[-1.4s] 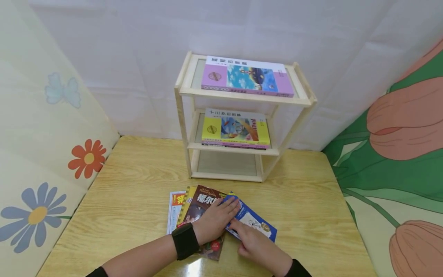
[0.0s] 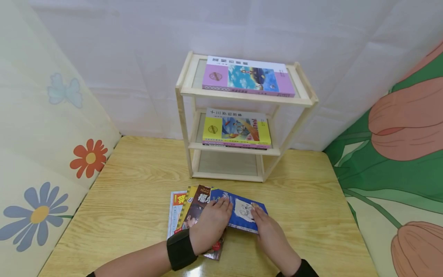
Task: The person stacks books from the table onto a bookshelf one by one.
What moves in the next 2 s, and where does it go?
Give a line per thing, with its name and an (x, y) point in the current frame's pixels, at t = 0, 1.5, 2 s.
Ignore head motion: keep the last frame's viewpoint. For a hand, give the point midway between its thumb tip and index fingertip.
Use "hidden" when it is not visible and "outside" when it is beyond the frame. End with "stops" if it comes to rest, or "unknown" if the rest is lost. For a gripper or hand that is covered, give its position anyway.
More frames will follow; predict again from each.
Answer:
blue Wimpy Kid book: (237, 211) (259, 139) (257, 104)
left hand: (224, 212) (230, 146) (229, 109)
right hand: (250, 221) (278, 148) (274, 110)

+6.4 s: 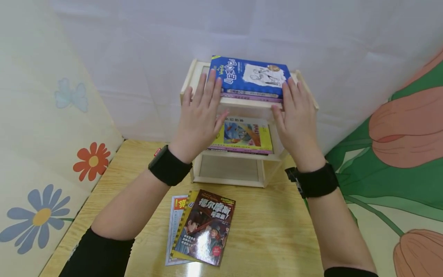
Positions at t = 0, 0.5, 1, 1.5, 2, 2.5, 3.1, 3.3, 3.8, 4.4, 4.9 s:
dark brown Sherlock Holmes book: (206, 226) (206, 226) (206, 226) (206, 226) (206, 226) (206, 226) (207, 224) (207, 224) (213, 227) (218, 227) (222, 231)
left hand: (218, 95) (218, 113) (213, 140) (204, 181) (202, 204) (198, 210) (195, 211) (193, 215) (193, 215) (198, 212) (205, 220)
right hand: (274, 93) (273, 114) (264, 139) (238, 177) (211, 216) (194, 245) (193, 246) (194, 247) (203, 251) (217, 247) (228, 248)

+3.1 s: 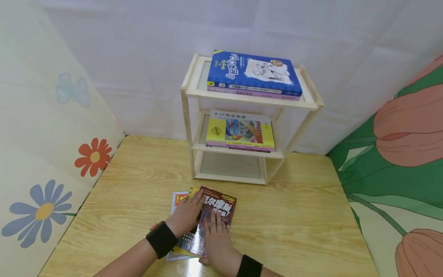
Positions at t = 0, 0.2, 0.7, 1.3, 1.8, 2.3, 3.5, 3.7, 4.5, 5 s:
dark brown Sherlock Holmes book: (208, 221) (208, 222) (214, 224) (219, 224) (223, 228) (229, 221) (227, 212) (227, 211) (229, 215) (234, 209)
left hand: (196, 208) (195, 212) (194, 212) (199, 209) (206, 217) (208, 213) (206, 213) (209, 216) (210, 223) (212, 213)
right hand: (194, 242) (195, 244) (204, 247) (218, 244) (229, 245) (237, 231) (237, 229) (237, 224) (240, 220) (243, 212)

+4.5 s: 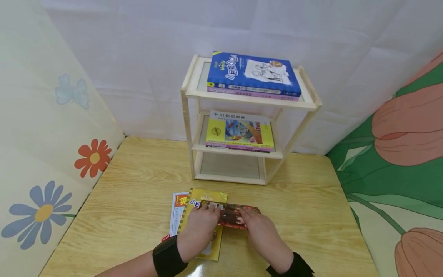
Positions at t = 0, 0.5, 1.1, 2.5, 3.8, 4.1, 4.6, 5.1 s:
dark brown Sherlock Holmes book: (229, 215) (234, 208) (243, 176) (240, 148) (239, 137) (240, 132) (240, 127) (240, 126)
left hand: (210, 223) (212, 214) (221, 178) (219, 152) (225, 150) (225, 143) (226, 137) (226, 136)
right hand: (240, 220) (243, 212) (257, 178) (245, 157) (247, 151) (246, 145) (246, 140) unknown

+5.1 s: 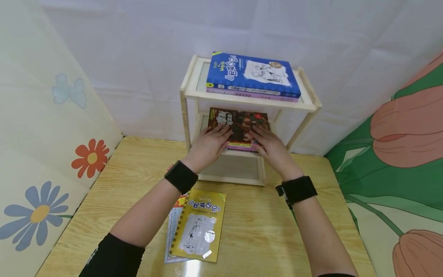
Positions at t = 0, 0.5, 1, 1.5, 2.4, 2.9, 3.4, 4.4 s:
yellow Wimpy Kid book: (199, 225) (199, 225) (199, 225) (199, 225) (199, 225) (199, 225) (199, 224) (209, 225)
left hand: (225, 137) (224, 137) (224, 136) (222, 139) (209, 194) (198, 198) (198, 196) (195, 200)

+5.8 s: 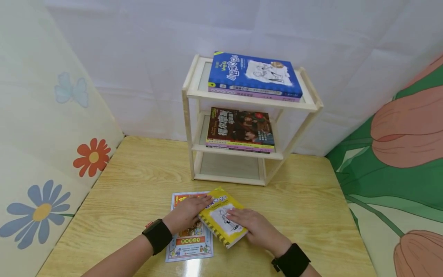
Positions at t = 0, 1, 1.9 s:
yellow Wimpy Kid book: (224, 217) (230, 209) (232, 194)
left hand: (202, 208) (207, 201) (215, 196)
right hand: (227, 223) (237, 222) (251, 199)

